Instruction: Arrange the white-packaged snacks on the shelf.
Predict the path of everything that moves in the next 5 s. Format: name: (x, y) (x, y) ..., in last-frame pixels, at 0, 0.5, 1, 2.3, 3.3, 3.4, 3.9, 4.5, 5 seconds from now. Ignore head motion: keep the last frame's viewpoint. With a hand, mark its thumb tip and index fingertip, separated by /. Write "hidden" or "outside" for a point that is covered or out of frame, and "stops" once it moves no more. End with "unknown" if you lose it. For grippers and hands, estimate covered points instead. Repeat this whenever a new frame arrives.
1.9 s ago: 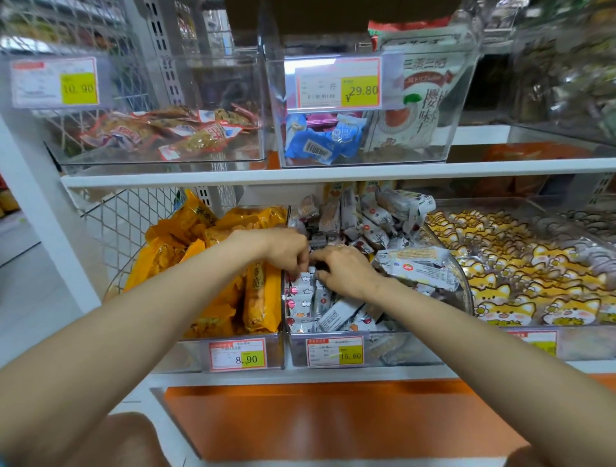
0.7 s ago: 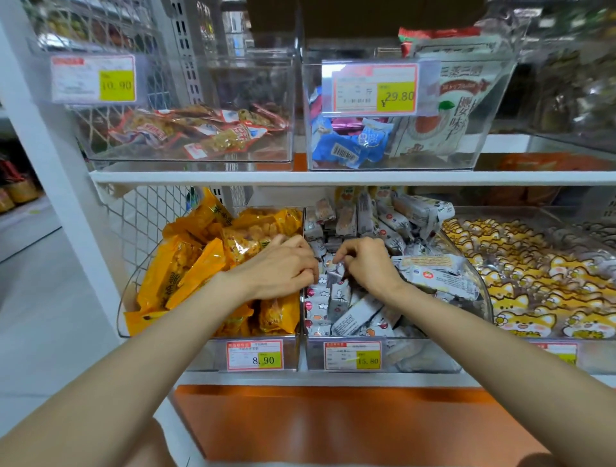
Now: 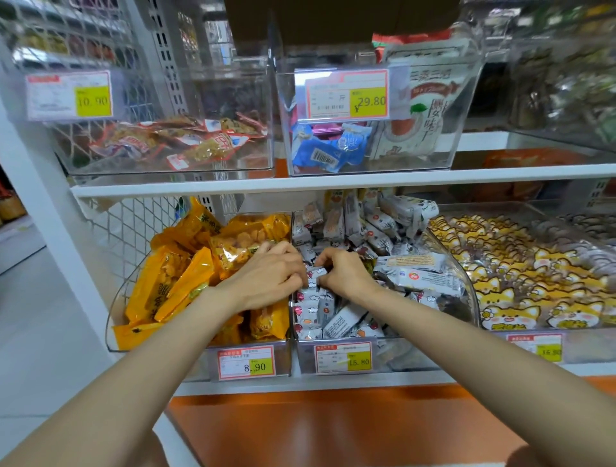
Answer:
white snack packet: (315, 277) (307, 266) (306, 269) hidden hidden hidden hidden hidden hidden
white snack packet: hidden hidden hidden (339, 280) (357, 321) (355, 319) (346, 309) (327, 304) (327, 304)
white snack packet: hidden hidden hidden hidden (417, 262) (413, 259) (399, 259) (367, 251) (356, 278)
left hand: (303, 273)/(309, 282) (285, 250)/(288, 247) (289, 251)/(293, 250) (348, 292)/(335, 269) (349, 336)/(363, 316) (350, 334)/(355, 306) (348, 319)/(325, 322) (344, 259)/(346, 240) (341, 270)/(351, 239)
right hand: (317, 279)/(316, 266) (309, 266)/(308, 255) (317, 270)/(309, 255) (372, 284)/(374, 258) (421, 247)/(422, 223) (418, 246)/(421, 225) (403, 272)/(408, 245) (388, 268)/(388, 244) (355, 283)/(348, 260)

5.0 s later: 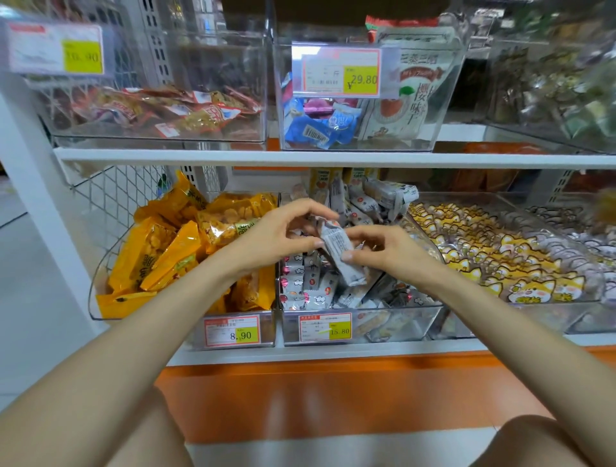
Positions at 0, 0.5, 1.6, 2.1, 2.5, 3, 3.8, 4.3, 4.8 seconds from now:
white snack packet: (341, 252) (318, 239) (313, 268) (316, 271) (311, 271) (312, 275) (315, 283) stops
white snack packet: hidden hidden hidden hidden hidden hidden (337, 275) (340, 271) (357, 242)
left hand: (327, 244)/(338, 215) (311, 227)/(305, 215) (316, 270)/(305, 252) (316, 273)/(304, 260) (317, 273)/(304, 262) (317, 273)/(303, 267) (316, 265)/(326, 246) (322, 266)/(315, 258) (331, 267)/(314, 268)
right hand: (339, 258)/(333, 236) (345, 243)/(346, 220) (334, 282)/(333, 265) (335, 276)/(335, 265) (337, 285)/(327, 273) (340, 289)/(327, 273) (337, 279)/(325, 258) (345, 271)/(329, 251) (361, 235)/(349, 219)

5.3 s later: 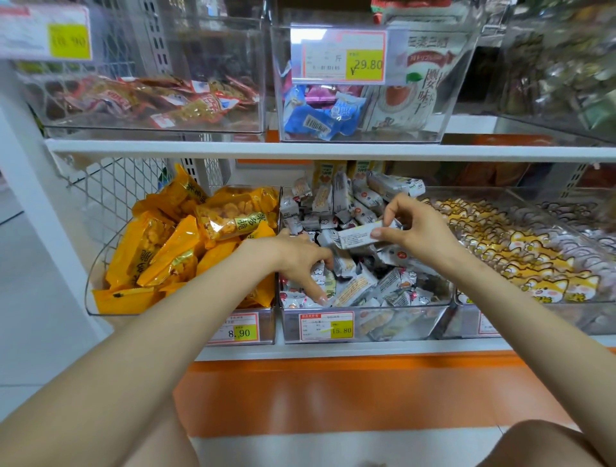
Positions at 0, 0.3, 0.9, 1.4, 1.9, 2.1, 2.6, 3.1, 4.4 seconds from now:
white snack packet: (361, 236) (368, 245) (353, 232) (357, 227) (317, 247) (310, 257) stops
white snack packet: hidden hidden hidden hidden hidden hidden (332, 257) (328, 248) (356, 227)
left hand: (330, 298)/(329, 265) (336, 283)/(323, 255) (335, 250)/(329, 229) (321, 263)/(309, 257) (300, 232)/(308, 223) (295, 224)/(298, 215) (302, 249)/(317, 249) (307, 247)/(308, 250) (329, 202)/(333, 220)
right hand: (368, 233)/(385, 224) (369, 247)/(366, 229) (368, 242)/(359, 216) (365, 219)/(366, 204) (314, 253)/(316, 235) (320, 252)/(316, 248) (345, 224)/(338, 219) (319, 261)/(346, 258) (369, 234)/(353, 207)

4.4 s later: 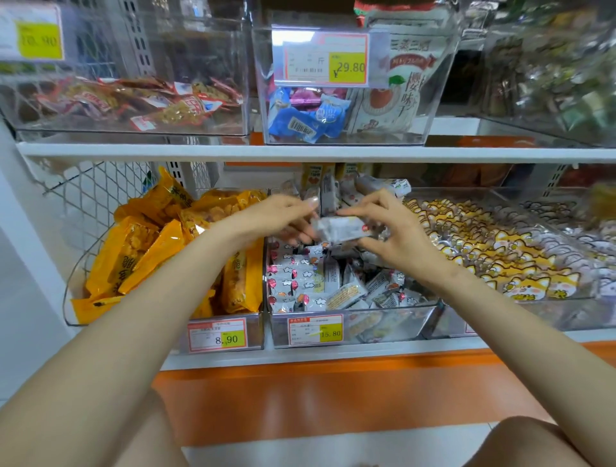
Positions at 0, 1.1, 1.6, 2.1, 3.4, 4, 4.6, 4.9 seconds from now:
white snack packet: (344, 229) (314, 230) (302, 246) (303, 250) hidden hidden hidden hidden
white snack packet: hidden hidden hidden hidden (321, 266) (331, 279) (329, 287) (329, 284)
left hand: (317, 205)/(321, 222) (285, 227)/(289, 211) (299, 237)/(302, 226) (287, 246)/(300, 245) (326, 285)/(318, 263) (322, 292)/(323, 266) (315, 285)/(322, 257) (315, 287)/(322, 257)
right hand: (357, 236)/(341, 209) (315, 232)/(318, 208) (307, 250)/(305, 235) (322, 258)/(312, 238) (319, 275)/(320, 254) (367, 280)/(347, 279) (331, 275)/(319, 261) (327, 285)/(335, 271)

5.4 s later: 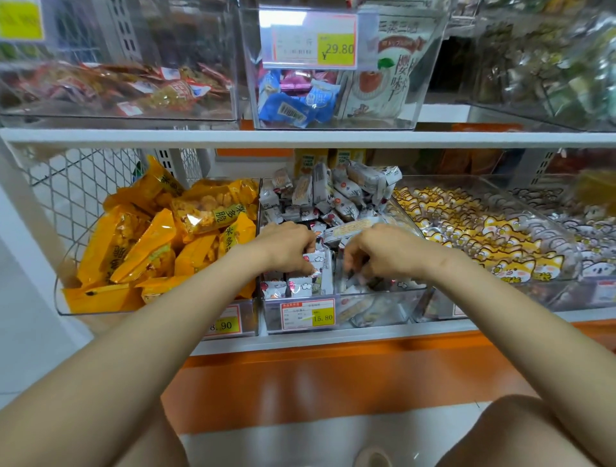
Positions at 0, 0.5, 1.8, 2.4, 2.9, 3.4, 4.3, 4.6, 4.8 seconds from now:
white snack packet: (352, 284) (347, 281) (323, 282) stops
white snack packet: hidden hidden hidden hidden (349, 262) (347, 228) (330, 228) (329, 222) (327, 213)
left hand: (317, 266)/(311, 246) (327, 280)/(314, 249) (319, 283)/(316, 252) (312, 254)/(313, 256) (319, 251)/(311, 254) (303, 238)/(314, 245) (286, 243)/(308, 246) (309, 231)/(306, 211) (317, 228)/(314, 213)
right hand: (362, 271)/(344, 267) (361, 276)/(349, 280) (322, 282)/(325, 272) (336, 273)/(325, 266) (349, 260)/(343, 233) (351, 218)/(359, 217) (333, 222)/(335, 204) (330, 212)/(330, 194) (337, 207)/(337, 186)

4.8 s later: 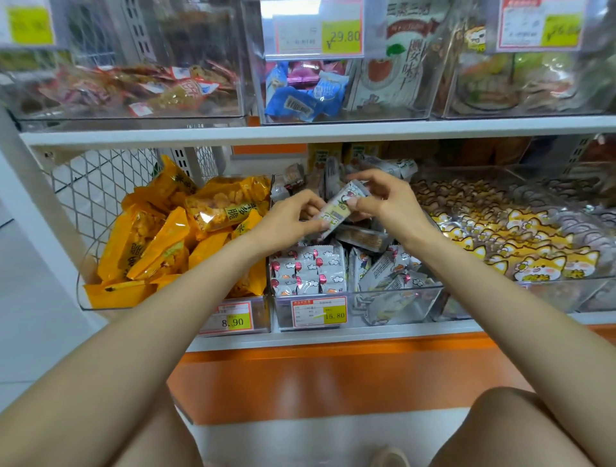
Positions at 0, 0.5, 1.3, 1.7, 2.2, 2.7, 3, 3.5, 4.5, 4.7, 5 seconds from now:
white snack packet: (339, 209) (309, 210) (324, 230) (327, 232) hidden hidden hidden hidden hidden hidden hidden
white snack packet: (363, 238) (355, 236) (379, 230) (356, 236) (334, 232) (336, 232) (343, 220) (318, 229) hidden hidden hidden
left hand: (328, 224)/(326, 209) (314, 210)/(301, 185) (327, 240)/(324, 224) (331, 234)/(324, 233) (318, 273)/(326, 234) (315, 280)/(325, 240) (314, 280)/(325, 240) (315, 244)/(313, 216) (339, 263)/(345, 247) (336, 286)/(343, 271) (331, 288)/(338, 273)
right hand: (348, 203)/(348, 180) (357, 246)/(359, 221) (380, 237)/(381, 229) (358, 235)/(344, 229) (338, 268)/(339, 245) (337, 252)/(344, 235) (344, 217)/(350, 203) (325, 226)/(319, 218) (352, 262)/(344, 246) (371, 246)/(353, 242) (363, 252)/(348, 240)

